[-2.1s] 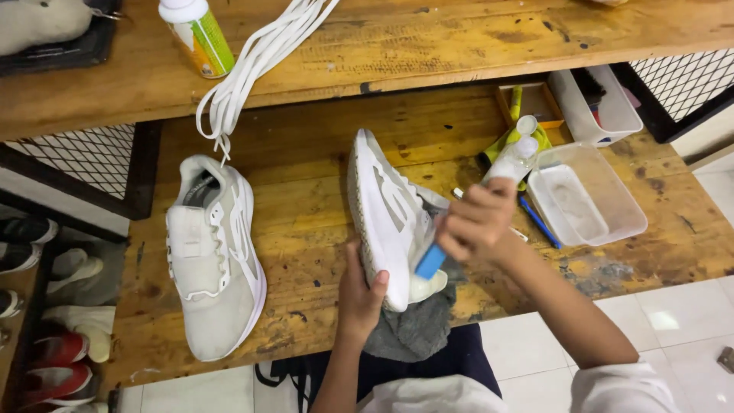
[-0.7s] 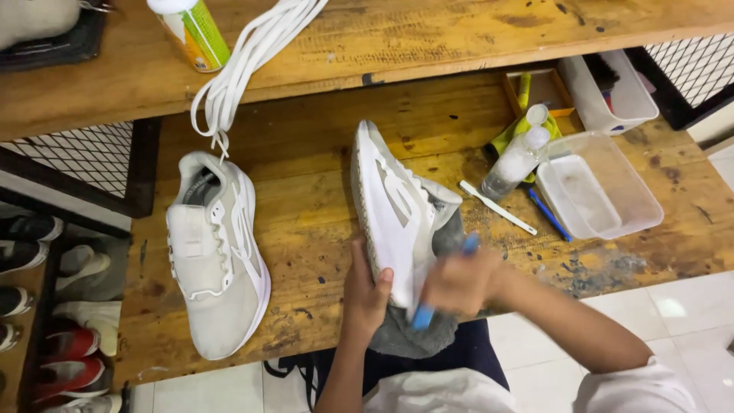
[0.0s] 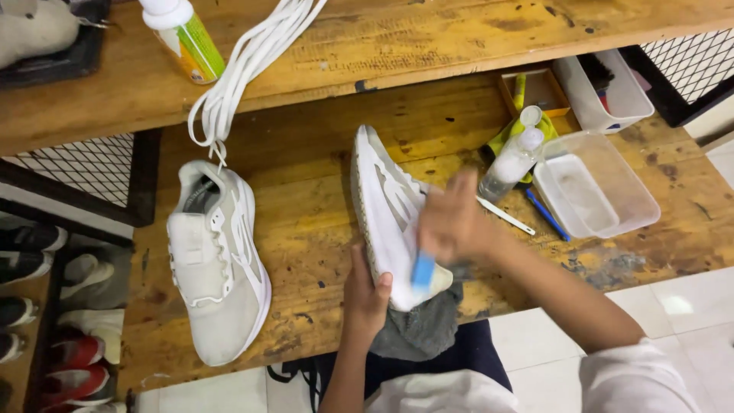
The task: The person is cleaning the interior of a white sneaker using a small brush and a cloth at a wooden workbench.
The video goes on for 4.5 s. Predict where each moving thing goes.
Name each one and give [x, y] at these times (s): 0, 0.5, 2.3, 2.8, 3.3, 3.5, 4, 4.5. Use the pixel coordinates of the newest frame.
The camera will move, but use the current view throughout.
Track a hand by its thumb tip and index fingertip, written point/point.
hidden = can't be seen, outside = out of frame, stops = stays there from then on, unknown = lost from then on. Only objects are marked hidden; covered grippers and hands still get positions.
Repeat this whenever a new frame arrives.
blue scrub brush: [434, 247] [431, 245] [479, 277] [460, 296] [473, 282] [471, 286] [477, 277] [478, 269]
left hand: [388, 273]/[373, 241] [389, 274]/[375, 243] [387, 273]/[371, 240] [387, 273]/[371, 239] [389, 273]/[371, 241] [388, 274]/[370, 241] [389, 254]/[369, 230] [389, 259]/[355, 228]
right hand: [420, 227]/[432, 241] [421, 215]/[435, 228] [493, 263]/[493, 284] [479, 279]/[488, 294] [483, 272]/[488, 287] [479, 272]/[486, 282] [463, 273]/[476, 260] [444, 276]/[475, 258]

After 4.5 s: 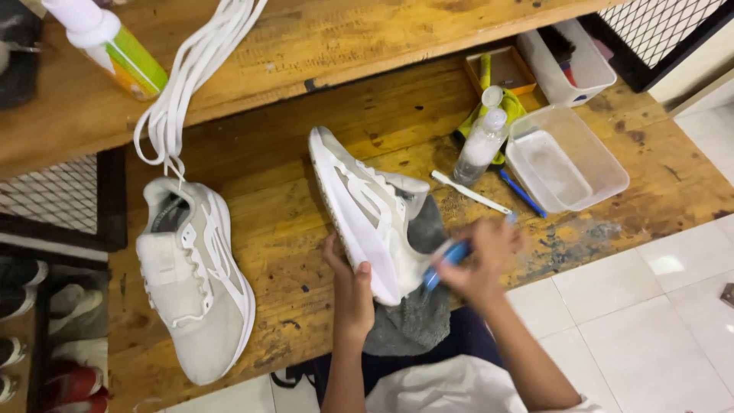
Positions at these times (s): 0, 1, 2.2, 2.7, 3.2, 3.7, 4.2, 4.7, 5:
white sneaker: [367, 218] [379, 210] [382, 208] [378, 213] [284, 300] [300, 319] [299, 310] [293, 299] [316, 248]
blue scrub brush: [456, 255] [423, 270] [422, 258] [441, 253] [464, 218] [427, 225] [415, 243] [436, 209] [441, 203]
left hand: [365, 256]/[332, 228] [363, 254]/[349, 225] [359, 251]/[350, 217] [352, 260]/[340, 220] [385, 301]/[364, 277] [387, 300]/[369, 276] [388, 291]/[369, 267] [385, 298]/[339, 268] [374, 283]/[340, 250]
right hand: [424, 266]/[454, 245] [405, 301]/[412, 260] [403, 302]/[405, 260] [419, 271]/[437, 250] [446, 204]/[463, 209] [405, 210]/[420, 213] [411, 224]/[412, 230] [426, 191]/[427, 199] [428, 196]/[429, 205]

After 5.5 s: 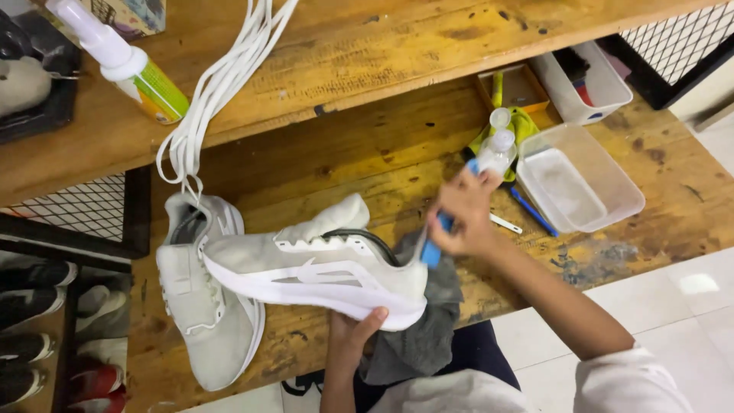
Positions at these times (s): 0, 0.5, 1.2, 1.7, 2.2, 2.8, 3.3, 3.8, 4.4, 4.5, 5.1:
white sneaker: [319, 273] [319, 271] [320, 279] [320, 278] [316, 278] [312, 275] [313, 273] [312, 274] [376, 260] stops
blue scrub brush: [445, 224] [442, 247] [446, 265] [447, 260] [447, 243] [419, 283] [405, 278] [395, 269] [452, 229] [445, 249] [446, 250]
left hand: [383, 312]/[356, 280] [381, 309]/[356, 278] [380, 312]/[354, 277] [380, 313]/[351, 278] [381, 312]/[353, 280] [384, 315]/[362, 285] [389, 316]/[371, 288] [389, 317]/[373, 293] [357, 285]/[352, 249] [358, 279]/[333, 239] [361, 276]/[329, 239]
right hand: [431, 237]/[427, 246] [435, 257]/[434, 256] [450, 261]/[448, 261] [451, 263]/[447, 257] [438, 240]/[442, 245] [406, 277]/[412, 282] [388, 274]/[399, 278] [378, 258]/[385, 266] [441, 205]/[445, 226] [436, 231]/[436, 245] [434, 231]/[433, 239]

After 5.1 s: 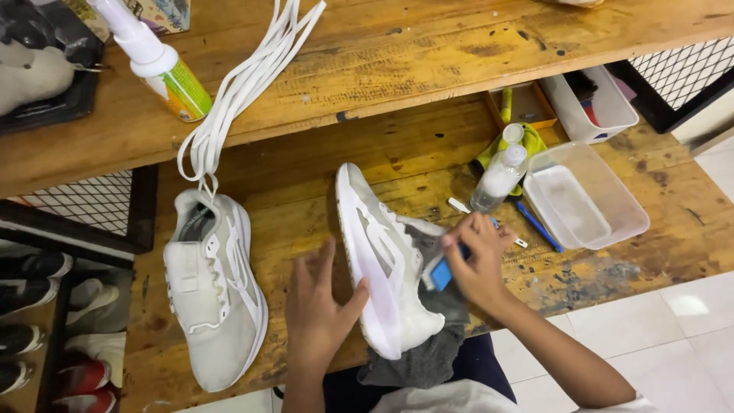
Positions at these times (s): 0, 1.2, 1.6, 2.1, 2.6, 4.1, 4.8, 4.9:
blue scrub brush: [454, 259] [448, 229] [439, 249] [611, 210] [604, 202] [441, 235] [421, 267] [436, 226]
left hand: [368, 281]/[337, 242] [411, 242]/[404, 251] [414, 242]/[409, 250] [416, 248]/[412, 252] [415, 248]/[420, 245] [410, 245]/[407, 217] [395, 238]/[403, 210] [395, 237]/[403, 210]
right hand: [444, 240]/[442, 247] [428, 223]/[444, 230] [426, 226]/[443, 234] [603, 178]/[605, 188] [568, 193]/[609, 182] [427, 239]/[442, 245] [408, 265]/[424, 267] [423, 218]/[440, 224]

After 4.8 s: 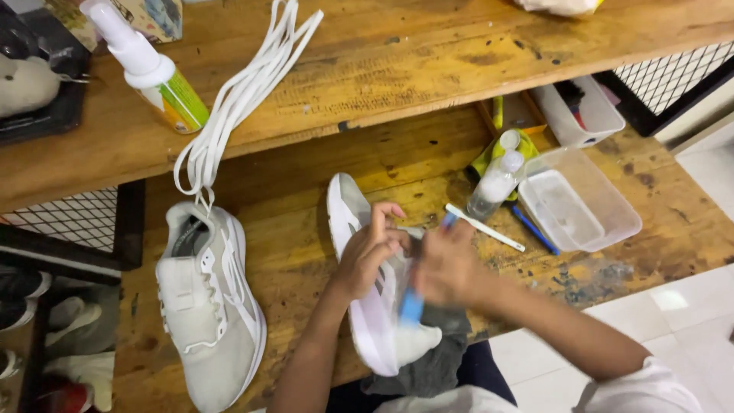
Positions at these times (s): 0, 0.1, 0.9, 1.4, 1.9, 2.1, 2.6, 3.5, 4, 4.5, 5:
white sneaker: [376, 281] [383, 282] [378, 285] [368, 250] [378, 266] [379, 268] [393, 307] [401, 309] [413, 319] [411, 327] [410, 325]
blue scrub brush: [424, 275] [437, 233] [437, 240] [498, 260] [502, 275] [507, 281] [619, 237] [608, 199] [460, 227] [435, 266] [430, 272]
left hand: [397, 246]/[404, 218] [397, 245]/[404, 218] [405, 253]/[400, 254] [372, 226]/[362, 233] [400, 284]/[382, 280] [401, 304]/[388, 282] [388, 275]/[370, 272] [411, 256]/[397, 230] [379, 225]/[435, 233] [369, 234]/[436, 239] [362, 236]/[425, 242]
right hand: [411, 273]/[426, 275] [424, 225]/[441, 231] [426, 223]/[435, 230] [493, 224]/[487, 238] [505, 247]/[496, 269] [509, 254]/[492, 272] [612, 228]/[613, 224] [583, 192]/[606, 190] [443, 204]/[451, 220] [426, 235]/[429, 247] [417, 237]/[426, 251]

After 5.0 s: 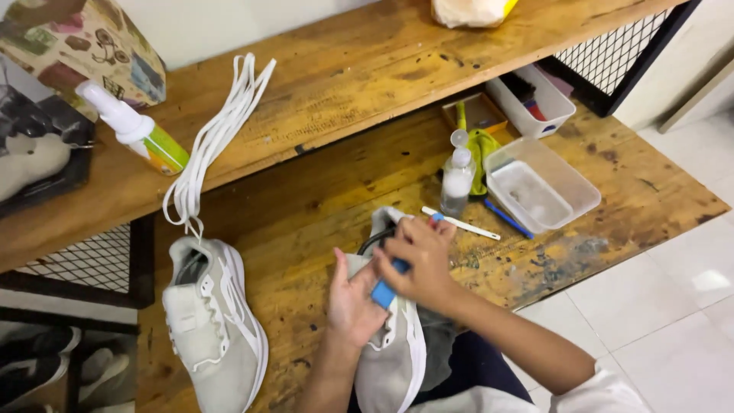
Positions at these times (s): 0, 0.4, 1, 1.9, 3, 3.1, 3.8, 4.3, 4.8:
white sneaker: [392, 324] [375, 318] [374, 319] [372, 319] [368, 343] [360, 345] [377, 345] stops
blue scrub brush: [399, 270] [390, 237] [377, 261] [426, 222] [389, 244] [382, 297] [396, 245] [388, 277] [394, 301]
left hand: [338, 247]/[398, 245] [310, 243]/[374, 238] [312, 246]/[375, 243] [354, 305]/[374, 258] [309, 316]/[329, 273] [310, 317]/[332, 271] [307, 321]/[327, 275] [297, 325]/[334, 275] [325, 324]/[319, 278]
right hand: [382, 239]/[394, 252] [368, 228]/[386, 234] [361, 235]/[375, 239] [405, 199]/[417, 218] [360, 246]/[369, 251] [355, 277]/[369, 281] [369, 253]/[382, 260] [356, 275]/[373, 282] [367, 284]/[384, 290]

